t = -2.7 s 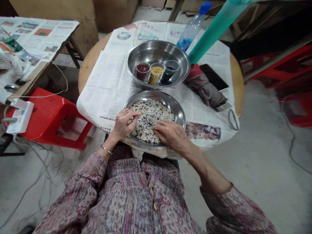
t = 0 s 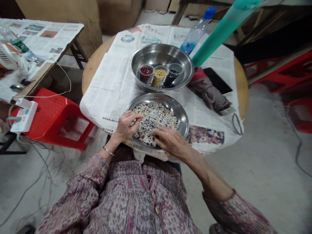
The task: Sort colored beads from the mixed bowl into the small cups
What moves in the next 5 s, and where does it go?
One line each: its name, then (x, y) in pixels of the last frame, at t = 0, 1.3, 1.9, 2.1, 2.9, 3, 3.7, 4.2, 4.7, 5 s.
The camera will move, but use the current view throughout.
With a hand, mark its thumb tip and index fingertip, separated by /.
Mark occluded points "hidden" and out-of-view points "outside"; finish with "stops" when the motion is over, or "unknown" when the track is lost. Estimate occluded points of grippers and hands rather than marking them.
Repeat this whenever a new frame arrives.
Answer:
small red bead: hidden hidden hidden hidden hidden hidden hidden (151, 114) (147, 81) (144, 66)
left hand: (140, 118)/(143, 120) (138, 119)/(142, 120) (139, 131)/(143, 119) (144, 118)/(150, 117) (154, 134)/(160, 129) (157, 138)/(163, 133) (147, 125)/(148, 120) (143, 117)/(150, 118) (145, 82)/(147, 84) (142, 70)/(145, 70)
right hand: (155, 137)/(153, 140) (166, 105)/(161, 104) (152, 132)/(149, 128) (156, 117)/(150, 114) (166, 128)/(158, 122) (169, 129)/(160, 123) (167, 126)/(161, 121) (169, 127)/(161, 121) (165, 126)/(160, 124) (165, 126)/(160, 123)

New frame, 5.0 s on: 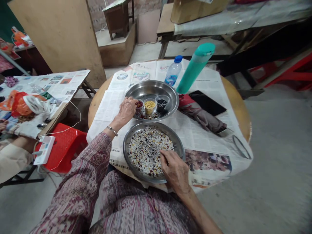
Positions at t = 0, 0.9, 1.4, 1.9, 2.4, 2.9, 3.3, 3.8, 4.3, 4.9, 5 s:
left hand: (135, 105)/(138, 104) (138, 104)/(140, 105) (155, 146)/(154, 147) (145, 145)/(147, 135) (144, 154)/(147, 156) (147, 150)/(154, 147) (152, 155)/(163, 145) (163, 157)/(164, 156) (150, 145)/(154, 147) (157, 149)/(161, 149) (160, 144)/(163, 140)
right hand: (163, 155)/(159, 152) (163, 155)/(159, 152) (164, 154)/(159, 152) (163, 155)/(158, 152) (164, 155)/(159, 152) (166, 155)/(160, 149) (167, 155)/(162, 149) (174, 156)/(168, 147) (171, 156)/(166, 147) stops

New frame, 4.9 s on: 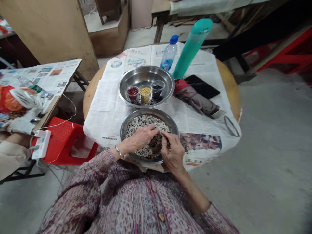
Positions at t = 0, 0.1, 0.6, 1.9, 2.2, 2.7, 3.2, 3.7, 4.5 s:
small yellow bead: hidden hidden hidden hidden hidden hidden (145, 129) (144, 90) hidden
left hand: (153, 134)/(157, 135) (155, 130)/(159, 126) (145, 136)/(148, 138) (132, 137)/(136, 138) (131, 138)/(136, 139) (131, 137)/(135, 140) stops
right hand: (165, 138)/(160, 132) (165, 138)/(160, 132) (164, 139)/(159, 132) (151, 135)/(148, 133) (144, 151)/(139, 145) (154, 135)/(151, 134) (147, 128)/(144, 129) (145, 91)/(143, 91) (148, 94)/(146, 95)

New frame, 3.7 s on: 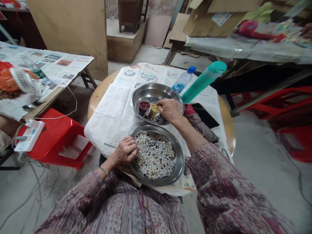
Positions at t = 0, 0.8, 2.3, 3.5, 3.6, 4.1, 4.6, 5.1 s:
small black bead: hidden hidden hidden (171, 112) (172, 105) (165, 106) hidden hidden
right hand: (158, 106)/(155, 105) (161, 110)/(158, 110) (150, 148)/(147, 147) (173, 114)/(169, 113) (174, 107)/(171, 106) (167, 107)/(165, 106) (169, 119)/(167, 122) (155, 152)/(152, 153)

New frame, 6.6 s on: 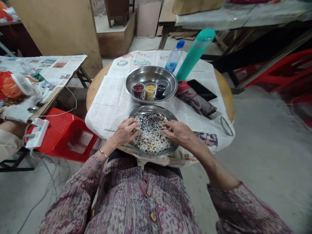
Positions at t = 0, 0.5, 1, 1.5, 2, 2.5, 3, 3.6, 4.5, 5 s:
left hand: (138, 132)/(140, 127) (144, 133)/(148, 126) (147, 145)/(155, 139) (142, 138)/(145, 139) (143, 124)/(147, 119) (141, 134)/(145, 130) (138, 135)/(142, 130) (142, 147)/(140, 142) (138, 137)/(141, 128) (147, 132)/(151, 129)
right hand: (164, 131)/(160, 129) (153, 134)/(149, 131) (159, 143)/(151, 142) (157, 138)/(150, 138) (153, 124)/(149, 120) (161, 131)/(154, 127) (160, 136)/(155, 132) (161, 145)/(162, 143) (160, 137)/(158, 132) (155, 129)/(150, 127)

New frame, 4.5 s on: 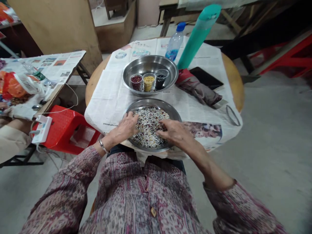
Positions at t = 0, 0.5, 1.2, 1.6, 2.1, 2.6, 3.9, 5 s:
left hand: (136, 130)/(138, 121) (145, 124)/(148, 121) (139, 125)/(144, 125) (146, 130)/(151, 119) (152, 133)/(156, 132) (145, 131)/(147, 118) (145, 131)/(147, 125) (143, 126)/(147, 129)
right hand: (158, 129)/(157, 125) (152, 122)/(148, 119) (152, 122)/(147, 121) (160, 128)/(155, 125) (168, 126)/(159, 122) (164, 127)/(157, 124) (165, 126)/(159, 124) (163, 127)/(158, 125)

